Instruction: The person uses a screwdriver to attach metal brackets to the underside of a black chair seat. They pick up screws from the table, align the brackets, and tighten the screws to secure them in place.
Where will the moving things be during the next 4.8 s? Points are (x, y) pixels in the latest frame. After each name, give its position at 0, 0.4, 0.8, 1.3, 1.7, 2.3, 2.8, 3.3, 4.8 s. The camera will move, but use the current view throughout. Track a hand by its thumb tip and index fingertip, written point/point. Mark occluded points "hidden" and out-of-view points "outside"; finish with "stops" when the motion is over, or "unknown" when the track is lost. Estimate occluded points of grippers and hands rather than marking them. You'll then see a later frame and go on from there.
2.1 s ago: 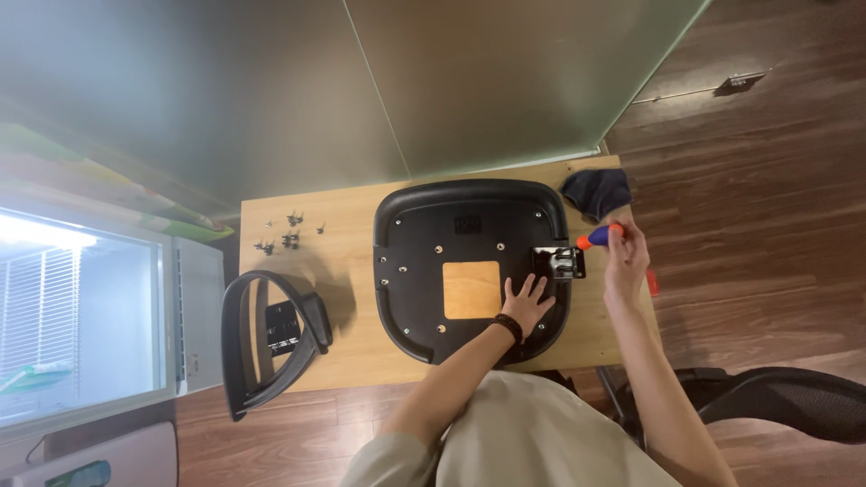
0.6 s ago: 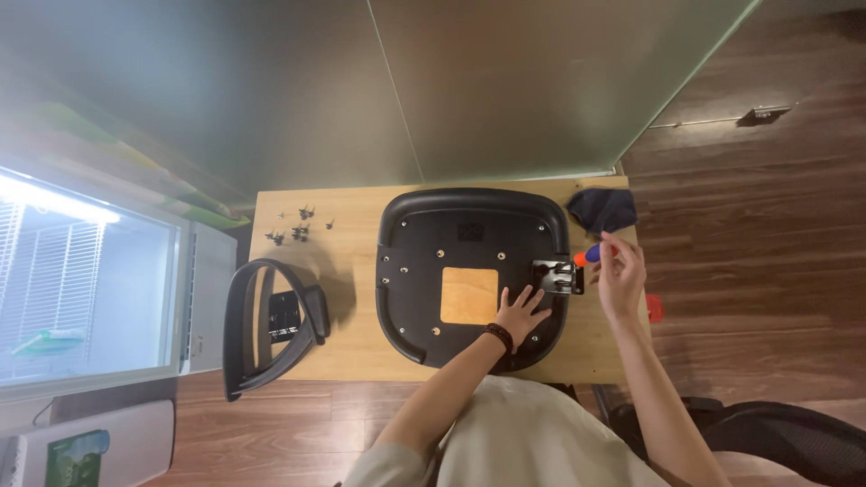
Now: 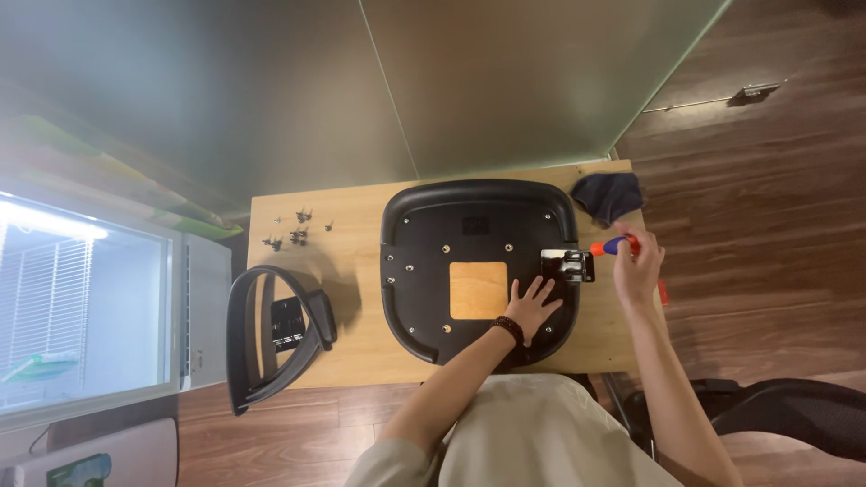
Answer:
right hand: (624, 242)/(616, 228) (618, 239)/(624, 222) (610, 232)/(619, 217) (614, 231)/(614, 218) (613, 232)/(613, 221) (607, 228)/(609, 218) (623, 232)/(626, 218) (631, 235)/(630, 223) (610, 232)/(616, 224)

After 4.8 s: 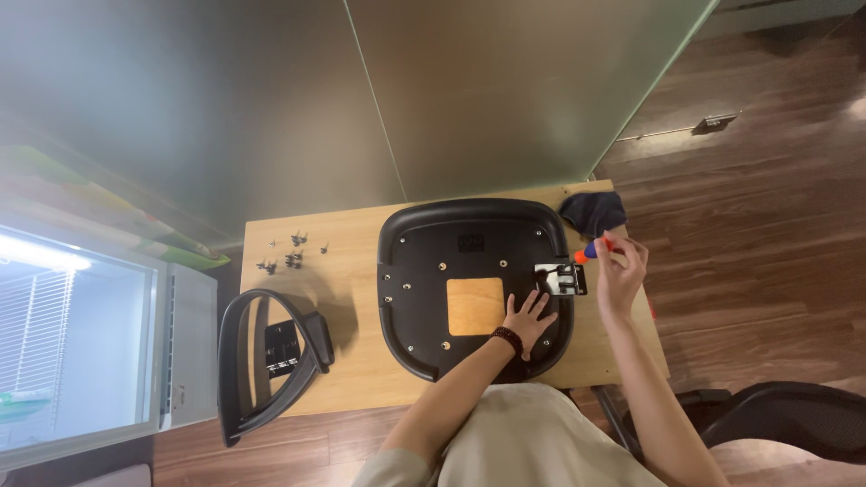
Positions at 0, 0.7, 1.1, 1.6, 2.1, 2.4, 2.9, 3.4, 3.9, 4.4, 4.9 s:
orange and blue screwdriver: (589, 253) (596, 255) (597, 257) (595, 258) (596, 259) (602, 258) (600, 261) (602, 262) (600, 267) (593, 264) (593, 253)
right hand: (598, 241)/(603, 234) (626, 247)/(620, 235) (622, 247)/(618, 236) (615, 243)/(611, 239) (616, 245)/(612, 243) (627, 250)/(640, 232) (623, 249)/(629, 240) (624, 255)/(626, 241) (626, 253)/(619, 239) (612, 249)/(616, 234) (602, 251)/(599, 227)

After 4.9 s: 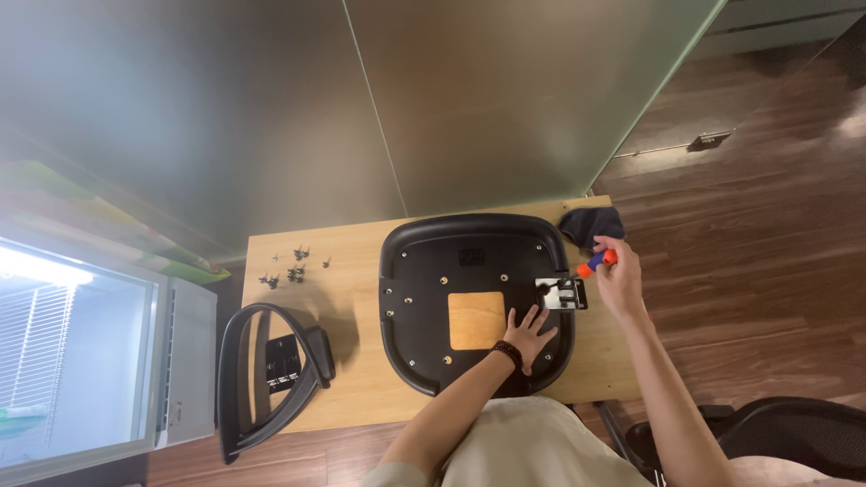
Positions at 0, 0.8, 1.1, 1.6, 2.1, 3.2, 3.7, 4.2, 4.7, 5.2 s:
right hand: (600, 263)/(597, 239) (610, 242)/(606, 230) (605, 259)/(616, 223) (605, 264)/(599, 235) (602, 240)/(603, 227) (598, 252)/(603, 232) (601, 249)/(623, 241) (596, 270)/(607, 253) (603, 256)/(617, 261) (593, 276)/(593, 260)

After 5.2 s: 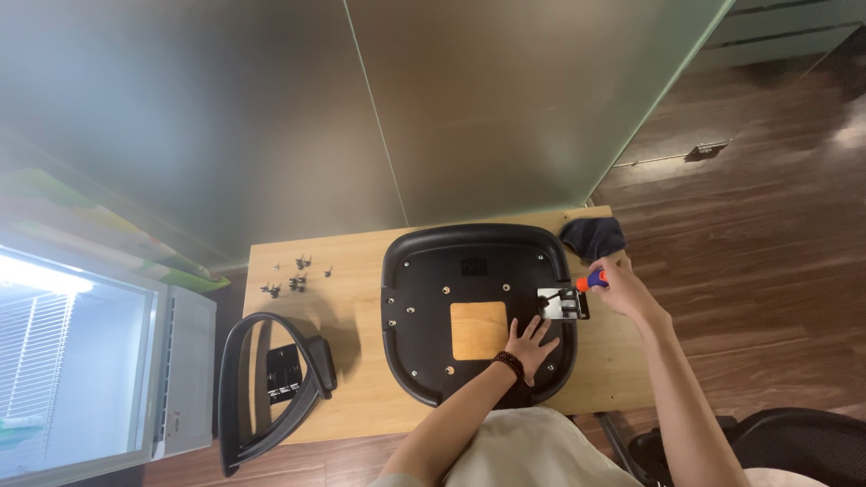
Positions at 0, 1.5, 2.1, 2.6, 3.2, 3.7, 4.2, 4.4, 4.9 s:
orange and blue screwdriver: (590, 281) (591, 283) (594, 283) (593, 281) (643, 285) (648, 305) (637, 307) (647, 314) (639, 339)
small black screw: (544, 300) (545, 302) (548, 302) (545, 302) (327, 276) stops
left hand: (528, 388)/(558, 340) (528, 386)/(559, 339) (532, 389)/(562, 341) (535, 389)/(561, 338) (544, 336)/(549, 321) (541, 336)/(549, 323) (546, 334)/(556, 323) (575, 339)/(588, 324) (620, 322)/(626, 310)
right hand: (592, 285)/(591, 269) (592, 287)/(587, 265) (597, 283)/(589, 268) (597, 280)/(589, 266) (667, 290)/(665, 286) (664, 316)/(656, 308) (644, 316)/(650, 305) (653, 323)/(654, 313) (657, 340)/(641, 332)

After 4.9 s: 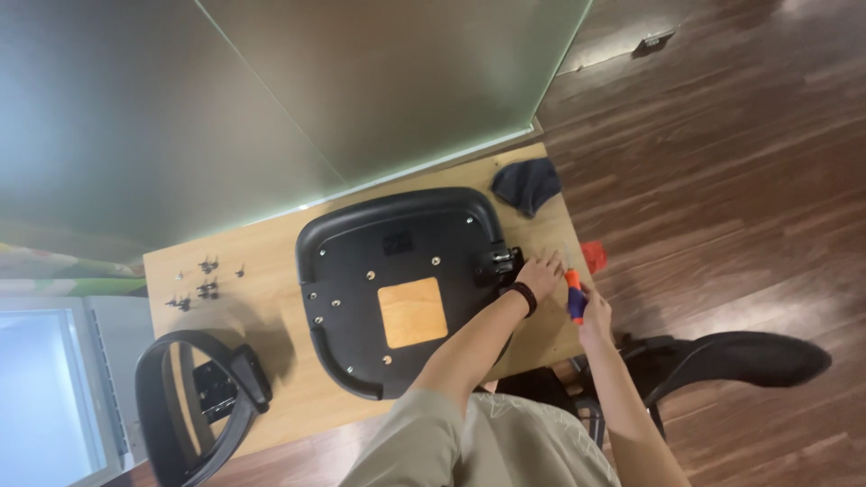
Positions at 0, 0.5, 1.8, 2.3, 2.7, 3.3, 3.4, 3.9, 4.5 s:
orange and blue screwdriver: (575, 289) (577, 289) (529, 268) (547, 271) (547, 273) (548, 275) (547, 275) (544, 276) (537, 279)
left hand: (555, 277)/(561, 263) (533, 270)/(540, 262) (244, 293)/(241, 293) (238, 294)/(215, 299) (420, 320)/(427, 295) (463, 360)/(469, 313) stops
right hand: (592, 289)/(577, 282) (593, 291)/(579, 282) (542, 268)/(531, 257) (555, 272)/(550, 267) (546, 282)/(555, 263) (553, 271)/(563, 262) (551, 269)/(562, 261) (547, 270)/(559, 263) (541, 273)/(557, 265)

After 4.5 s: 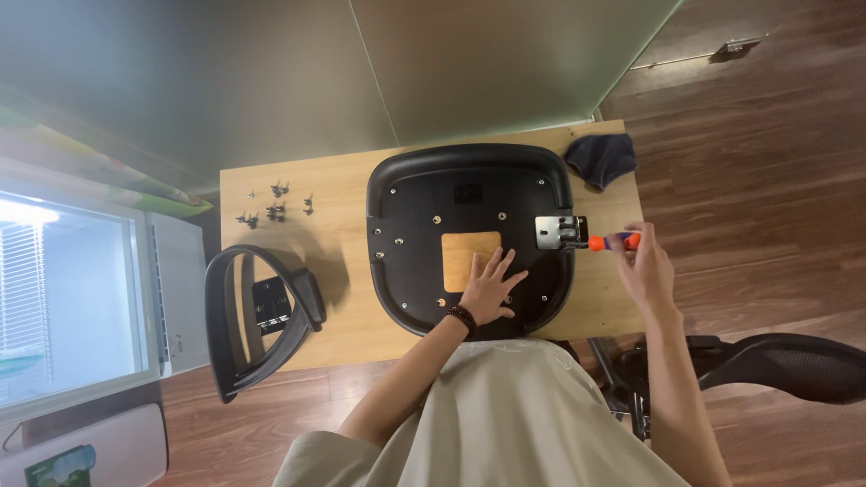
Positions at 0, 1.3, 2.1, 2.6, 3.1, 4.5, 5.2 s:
right hand: (613, 235)/(629, 232) (602, 243)/(602, 226) (606, 233)/(617, 213) (602, 219)/(612, 203) (595, 238)/(597, 214) (599, 228)/(604, 197) (596, 228)/(612, 198)

